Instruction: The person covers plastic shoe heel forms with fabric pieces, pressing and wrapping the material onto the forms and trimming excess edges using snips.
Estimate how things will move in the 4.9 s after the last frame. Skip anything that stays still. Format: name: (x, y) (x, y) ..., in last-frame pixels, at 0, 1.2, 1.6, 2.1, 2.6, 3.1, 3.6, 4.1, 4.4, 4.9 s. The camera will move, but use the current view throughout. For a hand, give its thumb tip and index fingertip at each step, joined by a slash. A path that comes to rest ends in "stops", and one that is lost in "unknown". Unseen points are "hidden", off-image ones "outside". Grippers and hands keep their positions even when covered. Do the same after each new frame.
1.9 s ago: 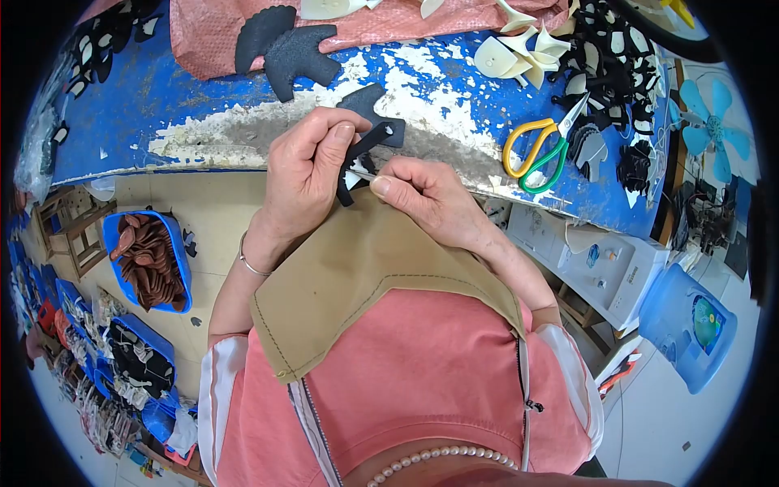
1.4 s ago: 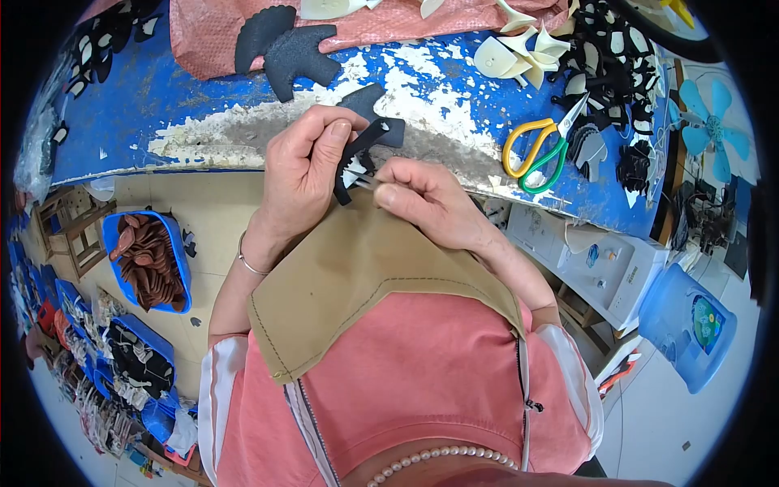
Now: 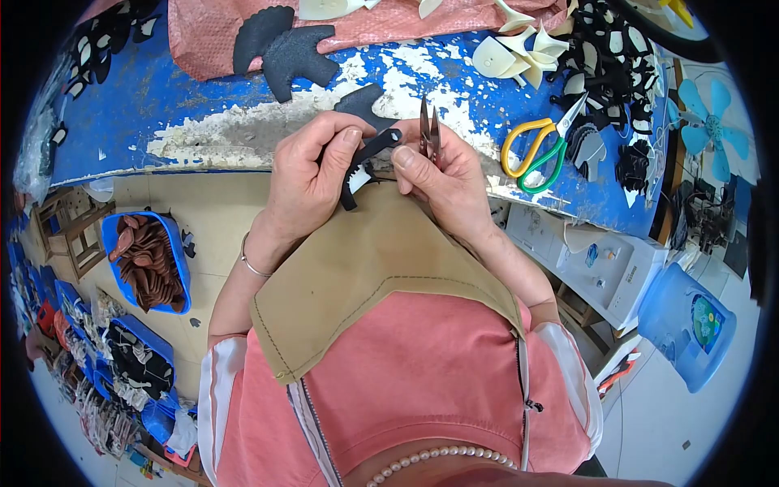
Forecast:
white heel form covered in black fabric: (363, 162) (365, 166) (372, 182) (375, 179) (377, 184) (359, 167) (351, 160) (333, 168) (308, 181) (270, 213)
red-handled thread snips: (430, 134) (428, 142) (434, 147) (440, 153) (437, 146) (450, 133) (405, 155) (385, 157) (355, 168) (313, 194)
left hand: (356, 134)/(367, 135) (359, 138)/(366, 145) (370, 151)/(376, 157) (388, 183)/(379, 181) (394, 192)/(373, 191) (380, 171)/(392, 160) (373, 161)/(381, 136) (363, 167)/(371, 140) (336, 179)/(342, 155) (291, 216)/(289, 194)
right hand: (396, 156)/(389, 135) (393, 164)/(380, 140) (394, 166)/(379, 144) (398, 166)/(383, 160) (408, 159)/(383, 168) (431, 134)/(408, 137) (389, 173)/(408, 159) (371, 178)/(400, 168) (348, 186)/(380, 179) (308, 203)/(333, 198)

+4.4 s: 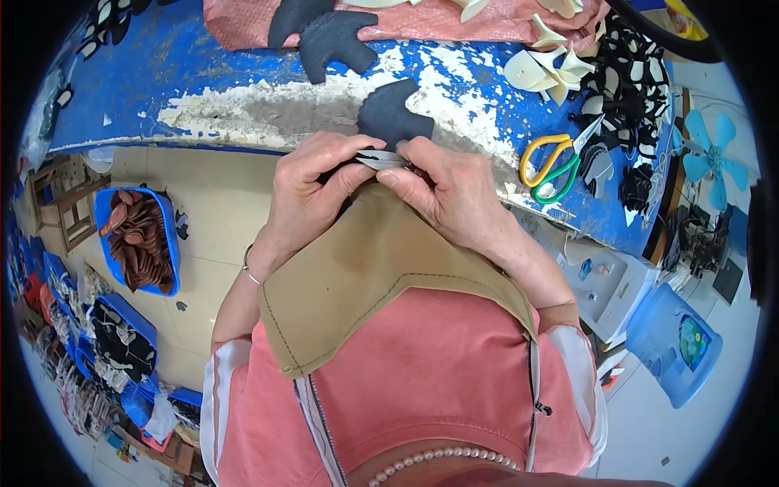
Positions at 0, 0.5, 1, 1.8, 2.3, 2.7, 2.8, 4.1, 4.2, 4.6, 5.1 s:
white heel form covered in black fabric: (342, 168) (294, 197) (289, 223) (285, 262) (293, 289) (280, 322) (295, 297) (386, 197) (385, 195) (366, 182) (356, 179)
red-handled thread snips: (392, 161) (363, 175) (349, 192) (333, 218) (328, 242) (378, 230) (385, 229) (426, 164) (425, 160) (412, 157) (413, 152)
left hand: (371, 170)/(381, 146) (316, 203)/(318, 179) (314, 226)/(314, 205) (309, 264)/(312, 243) (316, 289)/(319, 275) (256, 316)/(264, 286) (256, 317)/(267, 282) (363, 198)/(399, 159) (362, 196)/(392, 154) (355, 191)/(372, 154) (326, 163)/(341, 146)
right hand: (385, 178)/(414, 175) (340, 191)/(364, 188) (325, 221)/(350, 214) (324, 253)/(347, 239) (320, 295)/(342, 270) (343, 292)/(344, 274) (340, 293)/(340, 272) (393, 175)/(401, 158) (392, 176)/(398, 159) (382, 175)/(385, 157) (384, 172)/(391, 148)

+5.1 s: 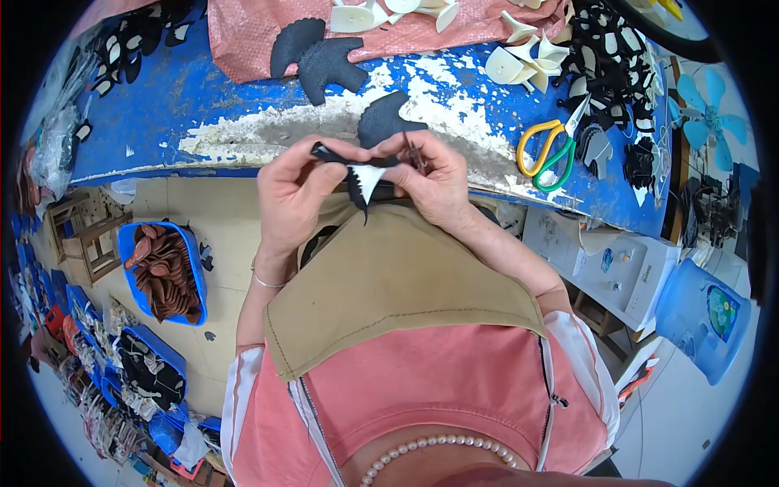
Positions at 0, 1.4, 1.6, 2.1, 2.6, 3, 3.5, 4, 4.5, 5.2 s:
white heel form covered in black fabric: (360, 175) (333, 157) (343, 162) (320, 170) (295, 181) (298, 166) (301, 139) (311, 126) stops
red-handled thread snips: (414, 153) (357, 186) (360, 188) (363, 180) (377, 175) (415, 110) (458, 103) stops
scissors with yellow and green handles: (556, 144) (556, 144) (556, 144) (556, 144) (556, 144) (556, 144) (549, 140) (564, 157) (382, 106) (398, 48)
left hand: (331, 162)/(343, 146) (336, 190)/(326, 170) (349, 201)/(339, 181) (319, 193)/(310, 170) (266, 162)/(280, 150) (264, 157)/(278, 147) (283, 128)/(287, 117) (308, 140)/(301, 118) (302, 141)/(299, 121) (295, 139)/(296, 121)
right hand: (386, 169)/(388, 146) (375, 177)/(371, 222) (373, 176)/(374, 223) (376, 177)/(381, 221) (385, 167)/(379, 208) (417, 124)/(414, 133) (553, 131)/(564, 130) (575, 128)/(574, 121) (405, 67)/(397, 65) (382, 25)/(375, 21)

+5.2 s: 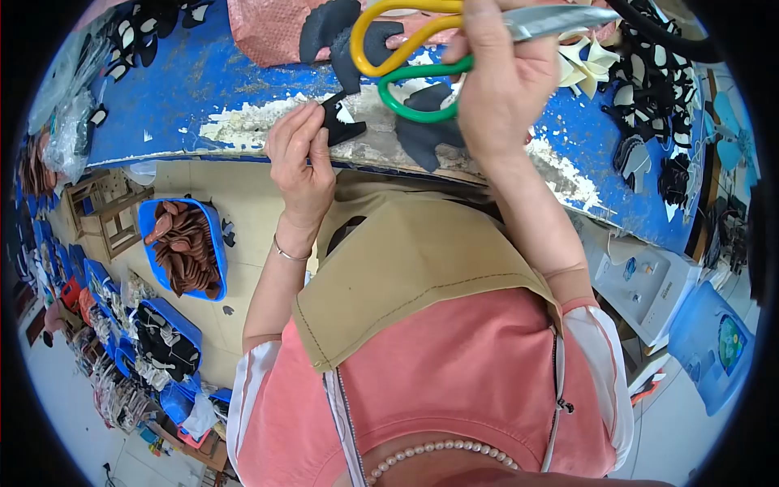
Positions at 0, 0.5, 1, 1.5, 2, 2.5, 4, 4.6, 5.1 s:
white heel form covered in black fabric: (337, 122) (335, 124) (334, 124) (328, 133) (388, 158) (363, 152) (369, 155) (368, 136) (369, 124)
scissors with yellow and green handles: (450, 46) (380, 64) (462, 74) (530, 110) (571, 138) stops
left hand: (325, 133)/(326, 114) (323, 132)/(325, 116) (323, 130)/(322, 114) (302, 119)/(328, 97) (368, 129)/(393, 114) (307, 130)/(348, 110) (379, 172)/(370, 177) (383, 151)/(364, 168) (381, 142)/(361, 161)
right hand: (432, 17)/(423, 12) (375, 28)/(373, 29) (454, 37)/(448, 28) (571, 117)/(577, 94) (398, 157)/(388, 104) (391, 151)/(396, 134) (416, 169)/(421, 166) (407, 153)/(424, 128) (427, 143)/(441, 128)

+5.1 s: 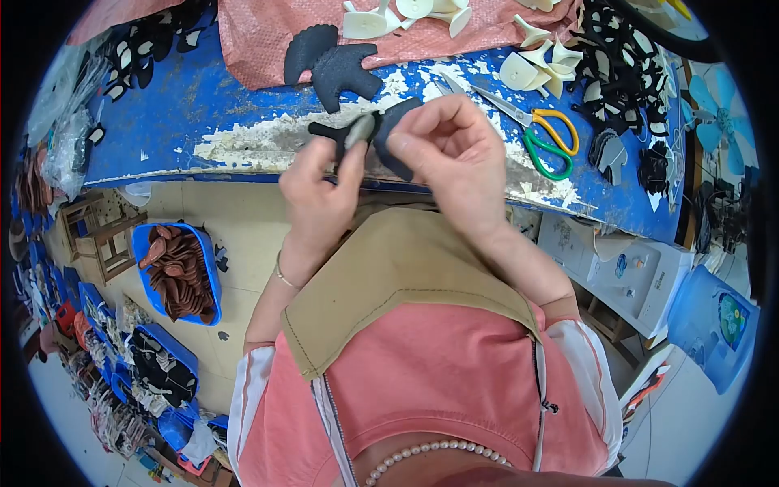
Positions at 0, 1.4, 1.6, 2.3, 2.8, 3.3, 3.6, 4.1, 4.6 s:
white heel form covered in black fabric: (348, 135) (367, 135) (367, 134) (379, 123) (393, 162) (418, 225) (407, 198) (393, 159) (389, 145)
left hand: (360, 151)/(342, 169) (377, 151)/(365, 170) (376, 152)/(366, 168) (380, 142)/(369, 153) (386, 169)/(367, 183) (407, 225)/(416, 193) (406, 202)/(415, 174) (395, 164)/(407, 156) (382, 154)/(397, 153)
right hand: (398, 145)/(410, 130) (398, 135)/(428, 117) (397, 133)/(431, 121) (412, 129)/(444, 127) (450, 103)/(419, 101) (377, 192)/(351, 216) (387, 160)/(350, 180) (400, 135)/(363, 134) (402, 143)/(376, 134)

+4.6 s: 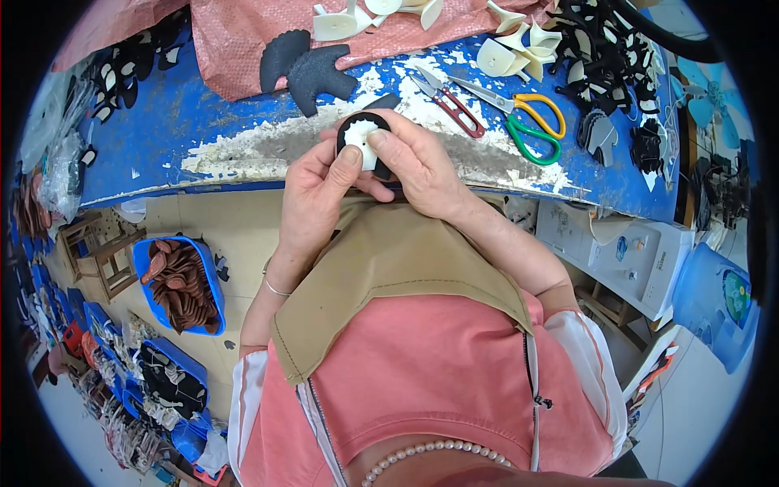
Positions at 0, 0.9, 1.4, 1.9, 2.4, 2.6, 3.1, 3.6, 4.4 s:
white heel form covered in black fabric: (363, 141) (398, 138) (446, 119) (437, 125) (419, 120) (417, 123) (426, 124) (657, 74) hidden
dark scalloped fabric piece: (383, 106) (383, 106) (383, 106) (383, 106) (383, 106) (383, 106) (383, 106) (383, 106) (392, 139)
left hand: (355, 151)/(371, 149) (373, 166)/(381, 183) (373, 163)/(378, 170) (411, 172)/(406, 165) (394, 161)/(395, 173) (389, 160)/(391, 175) (399, 183)/(401, 189) (381, 169)/(382, 160) (365, 144)/(358, 127)
right hand: (374, 138)/(348, 132) (400, 136)/(383, 99) (465, 110)/(456, 81) (471, 98)/(430, 83) (467, 108)/(427, 94) (447, 134)/(441, 111) (448, 138)/(452, 134) (644, 90)/(653, 81) (498, 142)/(495, 132)

